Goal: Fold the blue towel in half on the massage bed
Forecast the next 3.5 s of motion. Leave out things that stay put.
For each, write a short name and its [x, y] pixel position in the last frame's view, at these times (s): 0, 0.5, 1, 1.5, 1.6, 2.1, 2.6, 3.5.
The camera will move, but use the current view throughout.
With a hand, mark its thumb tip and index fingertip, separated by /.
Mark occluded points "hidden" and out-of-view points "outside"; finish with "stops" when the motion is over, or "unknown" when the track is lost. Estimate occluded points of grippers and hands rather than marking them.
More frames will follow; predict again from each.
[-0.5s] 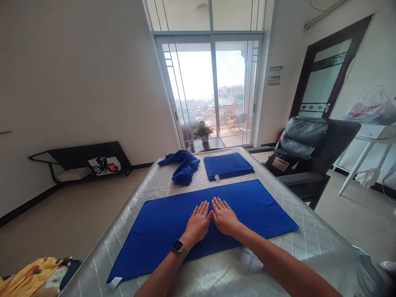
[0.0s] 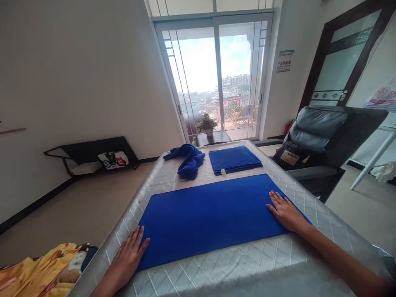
left hand: [146, 244]/[146, 228] [146, 248]/[147, 234] [214, 236]/[213, 216] [140, 264]/[145, 249] [138, 266]/[144, 251] [215, 212]/[211, 198] [174, 215]/[168, 206] [172, 210]/[167, 201]
right hand: [268, 206]/[269, 194] [278, 203]/[278, 192] [226, 234]/[226, 215] [287, 220]/[287, 205] [287, 220]/[287, 206] [220, 208]/[220, 196] [243, 200]/[244, 190] [266, 192]/[266, 182]

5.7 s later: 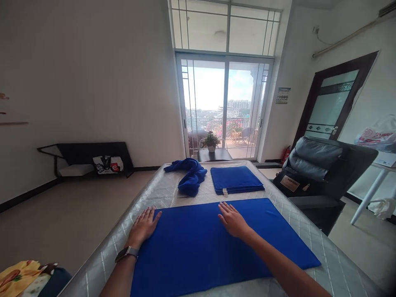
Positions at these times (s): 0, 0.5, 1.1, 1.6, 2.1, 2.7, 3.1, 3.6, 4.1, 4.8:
left hand: [160, 215]/[155, 209] [159, 215]/[152, 209] [161, 210]/[150, 205] [217, 215]/[211, 204] [162, 216]/[155, 208] [163, 215]/[156, 208] [162, 215]/[156, 208] [162, 216]/[157, 210] [201, 223]/[201, 209] [126, 271]/[131, 253]
right hand: [219, 215]/[218, 205] [233, 211]/[234, 202] [257, 205]/[260, 198] [257, 206]/[260, 198] [258, 206]/[261, 199] [213, 213]/[214, 204] [245, 208]/[246, 200] [267, 206]/[268, 200] [217, 228]/[216, 215] [283, 238]/[280, 224]

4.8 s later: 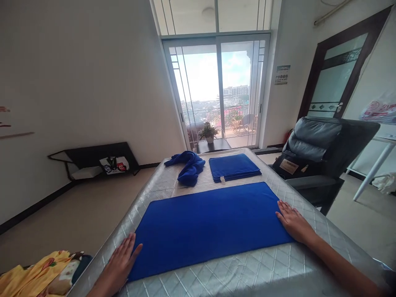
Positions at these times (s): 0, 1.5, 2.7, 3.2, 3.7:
left hand: [136, 251]/[140, 238] [192, 218]/[187, 207] [191, 204]/[188, 196] [171, 205]/[168, 198] [156, 209]/[149, 205]
right hand: [277, 216]/[276, 204] [237, 208]/[236, 198] [228, 199]/[227, 191] [253, 191]/[254, 184] [266, 187]/[266, 183]

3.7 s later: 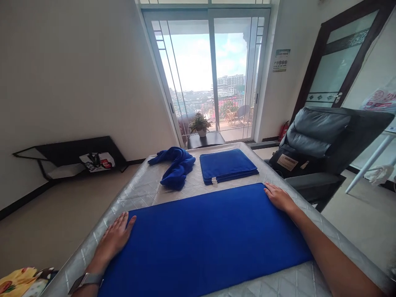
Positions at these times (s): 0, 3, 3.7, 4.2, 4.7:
blue towel with white tag: [201, 238] [183, 250] [151, 257] [159, 254] [158, 254]
left hand: [133, 220]/[126, 214] [217, 254]/[219, 260] unknown
right hand: [265, 189]/[264, 184] [244, 183]/[249, 187] [129, 203]/[130, 205] [132, 213]/[128, 211] [130, 212]/[129, 212]

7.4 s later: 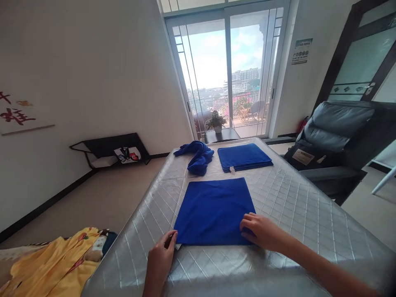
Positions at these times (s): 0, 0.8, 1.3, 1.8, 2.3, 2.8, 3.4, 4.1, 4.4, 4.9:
blue towel with white tag: [217, 211] [222, 208] [235, 233] [223, 169] [224, 207] stops
left hand: [177, 234]/[178, 234] [176, 233]/[176, 228] [166, 210]/[168, 200] [160, 173]/[159, 168] [189, 235]/[189, 237] [187, 240]/[188, 238] [185, 242]/[187, 238] [259, 221]/[256, 206] [236, 217]/[232, 201] unknown
right hand: [243, 232]/[240, 234] [276, 234]/[266, 229] [306, 202]/[296, 195] [284, 163]/[277, 159] [272, 228]/[266, 229] [274, 234]/[267, 234] [247, 213]/[248, 201] [252, 217]/[251, 203] [248, 215]/[251, 201] [245, 212]/[249, 199]

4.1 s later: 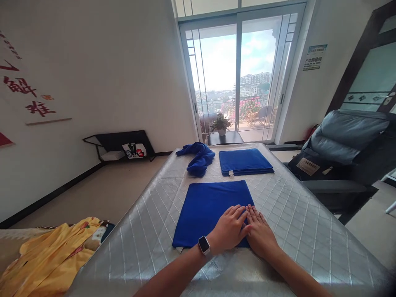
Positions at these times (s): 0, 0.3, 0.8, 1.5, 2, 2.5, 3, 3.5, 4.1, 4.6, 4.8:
left hand: [251, 230]/[250, 214] [228, 223]/[226, 206] unknown
right hand: [245, 224]/[246, 209] [242, 222]/[246, 208] [239, 218]/[244, 206] [240, 201]/[240, 191] [240, 200]/[242, 190] [237, 193]/[240, 184] [236, 189]/[240, 182] stops

